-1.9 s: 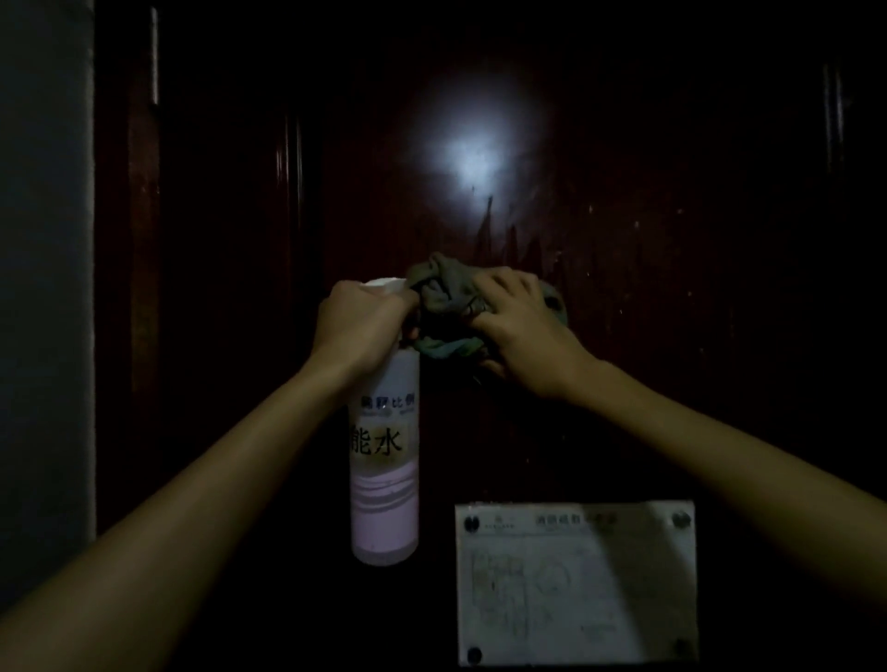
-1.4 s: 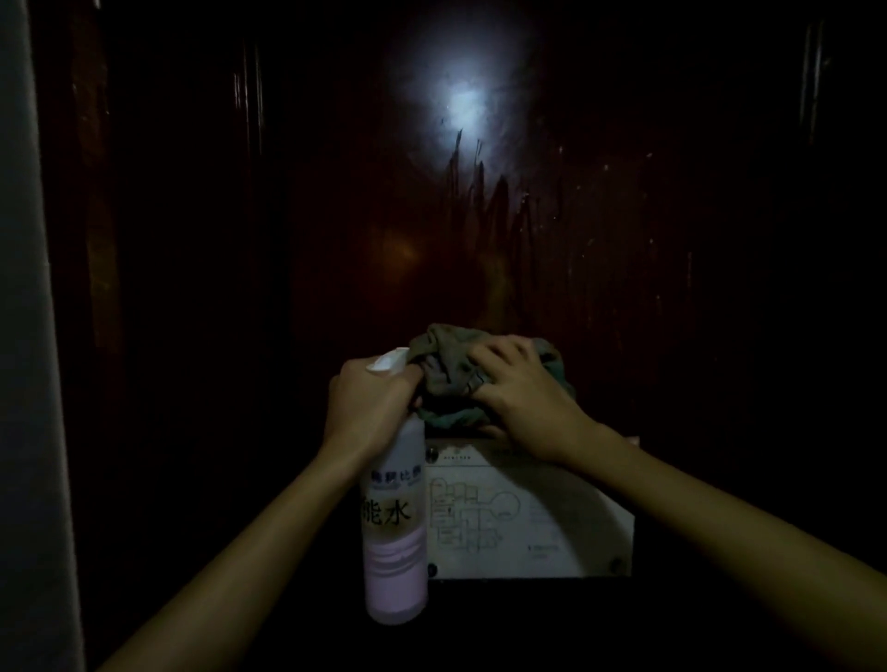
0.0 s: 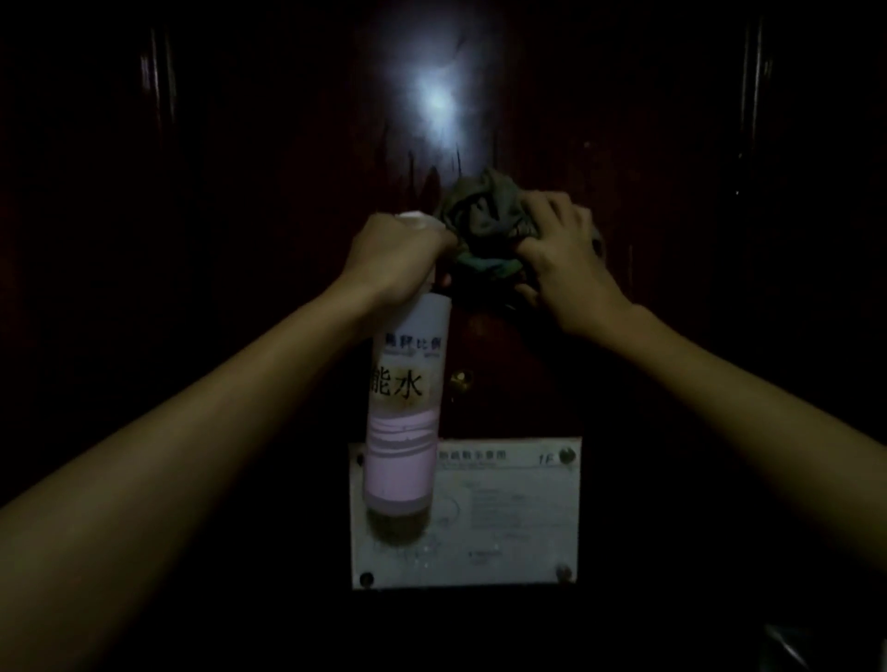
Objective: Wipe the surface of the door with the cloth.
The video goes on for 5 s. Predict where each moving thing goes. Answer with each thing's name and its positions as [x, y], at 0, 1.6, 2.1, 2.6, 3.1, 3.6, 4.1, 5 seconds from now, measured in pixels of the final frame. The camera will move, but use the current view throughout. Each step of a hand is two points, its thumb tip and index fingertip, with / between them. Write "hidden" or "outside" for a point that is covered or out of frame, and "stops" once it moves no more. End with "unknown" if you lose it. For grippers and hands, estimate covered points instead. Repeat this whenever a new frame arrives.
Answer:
spray bottle with pink liquid: [406, 380] hidden [585, 457] outside outside [634, 350] [728, 317] [737, 324]
gray-green cloth: [499, 238] [602, 159] [626, 325] [628, 518] [636, 519] [666, 194] [785, 140] [807, 162]
right hand: [511, 292]/[505, 247] [617, 188]/[604, 140] [639, 368]/[630, 327] [651, 568]/[627, 515] [644, 555]/[628, 509] [695, 230]/[680, 195] [806, 185]/[800, 145] [827, 216]/[821, 150]

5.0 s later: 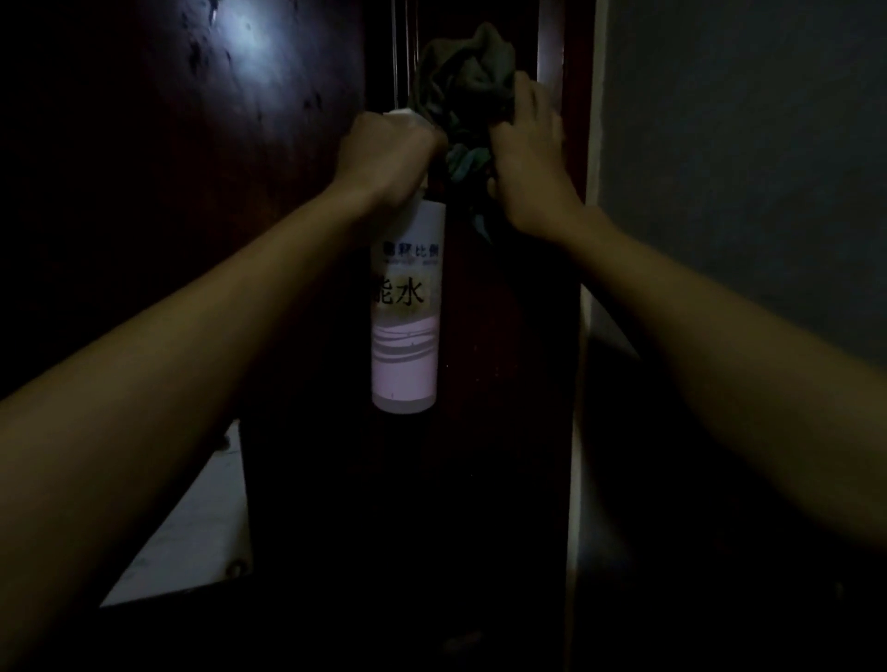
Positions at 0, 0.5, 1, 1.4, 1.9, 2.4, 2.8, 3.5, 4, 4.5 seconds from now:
spray bottle with pink liquid: [406, 284] [409, 374] [409, 463] [408, 513] [406, 572] [401, 627] outside [367, 520] [377, 233] [383, 144]
gray-green cloth: [467, 108] [465, 205] [467, 292] [466, 327] [465, 378] [459, 424] [435, 493] [449, 377] [444, 101] [451, 15]
left hand: [430, 140]/[440, 168] [437, 237]/[443, 258] [440, 323]/[446, 348] [437, 370]/[440, 399] [438, 429]/[441, 454] [432, 477]/[429, 504] [393, 502]/[391, 534] [402, 373]/[411, 385] [398, 70]/[396, 77] outside
right hand: [493, 170]/[481, 96] [494, 262]/[478, 181] [488, 335]/[477, 268] [487, 388]/[477, 325] [495, 439]/[483, 415] [491, 474]/[482, 454] [430, 524]/[421, 476] [462, 406]/[444, 357] [448, 153]/[453, 104] [463, 49]/[454, 22]

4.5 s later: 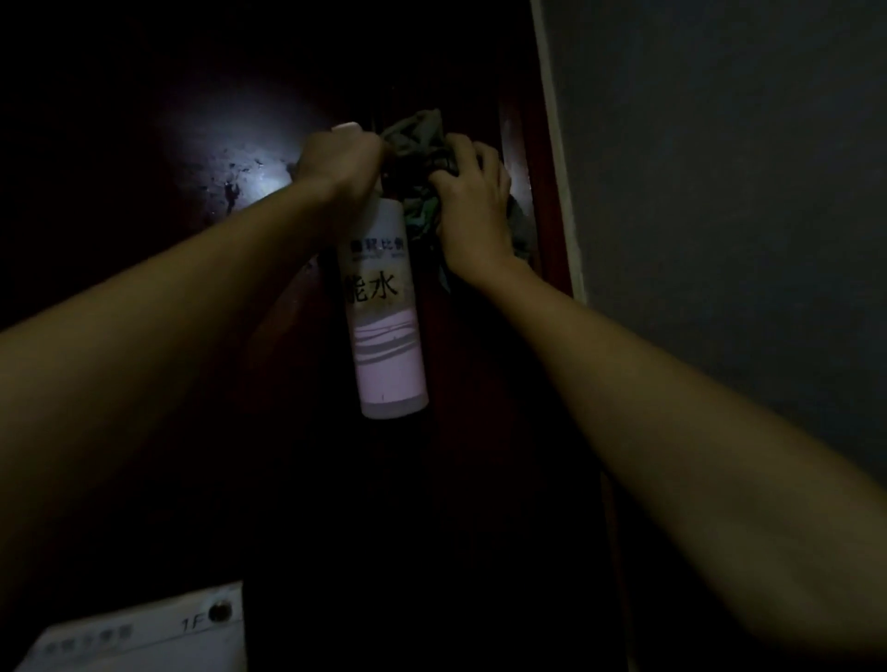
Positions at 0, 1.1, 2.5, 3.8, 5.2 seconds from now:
spray bottle with pink liquid: [378, 285] [405, 549] [169, 546] outside [14, 560]
gray-green cloth: [427, 180] [481, 395] [253, 347] outside [188, 375]
left hand: [366, 162]/[373, 163] [441, 398]/[449, 404] [191, 387]/[216, 398] outside [70, 372]/[113, 399]
right hand: [441, 204]/[430, 184] [459, 455]/[474, 389] [239, 408]/[265, 345] outside [168, 416]/[200, 366]

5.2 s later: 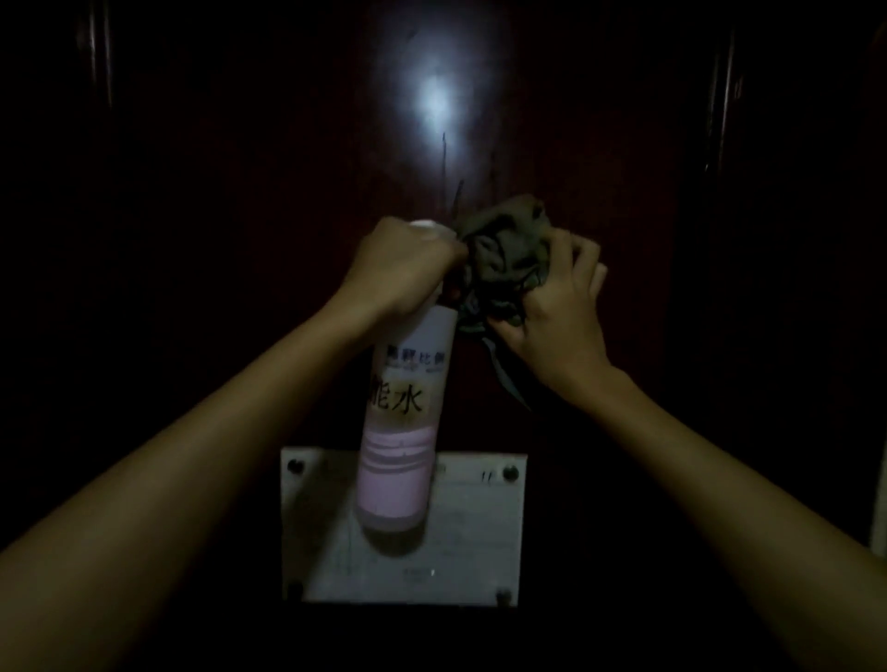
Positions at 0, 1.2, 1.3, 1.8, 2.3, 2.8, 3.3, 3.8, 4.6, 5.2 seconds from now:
spray bottle with pink liquid: [406, 394] [126, 420] [86, 483] outside outside outside outside outside outside hidden
gray-green cloth: [502, 270] [279, 274] [259, 366] [180, 207] [167, 329] outside [57, 431] [7, 277] outside hidden
left hand: [460, 250]/[466, 280] [161, 267]/[161, 293] [132, 323]/[132, 344] [2, 389]/[2, 415] [3, 411]/outside outside outside outside outside unknown
right hand: [483, 304]/[510, 264] [287, 332]/[309, 288] [267, 430]/[279, 386] [199, 258]/[217, 213] [179, 381]/[195, 343] outside [88, 487]/[88, 440] [22, 327]/[54, 294] outside unknown

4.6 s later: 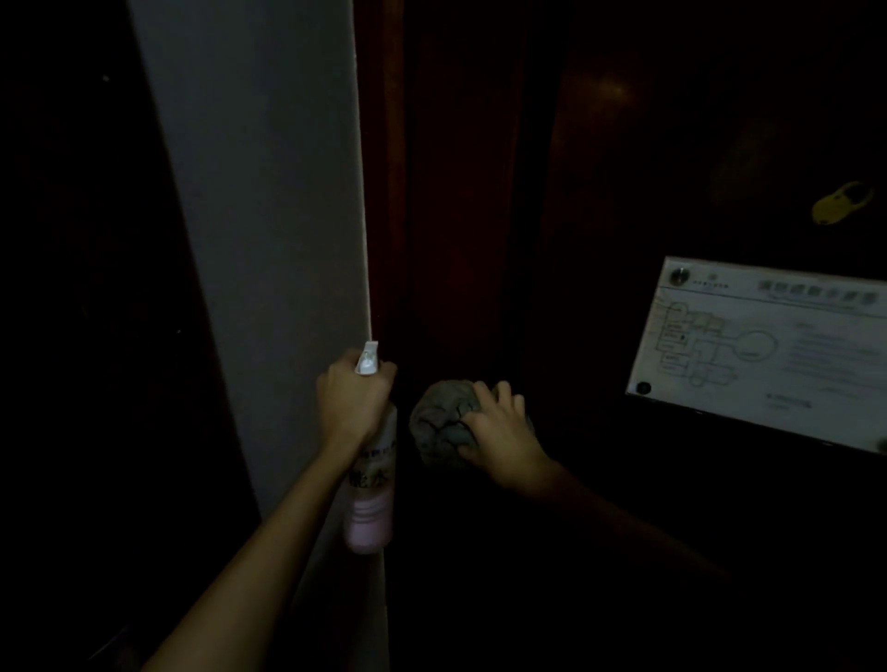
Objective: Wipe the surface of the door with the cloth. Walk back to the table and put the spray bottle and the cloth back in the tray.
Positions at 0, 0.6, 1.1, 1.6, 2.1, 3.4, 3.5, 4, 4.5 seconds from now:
spray bottle with pink liquid: [371, 468] outside hidden hidden hidden hidden hidden hidden hidden
gray-green cloth: [452, 423] [398, 614] hidden hidden hidden hidden hidden hidden hidden
left hand: [380, 361]/[380, 378] [140, 615]/[137, 663] unknown
right hand: [458, 442]/[461, 421] [399, 642]/[390, 557] unknown

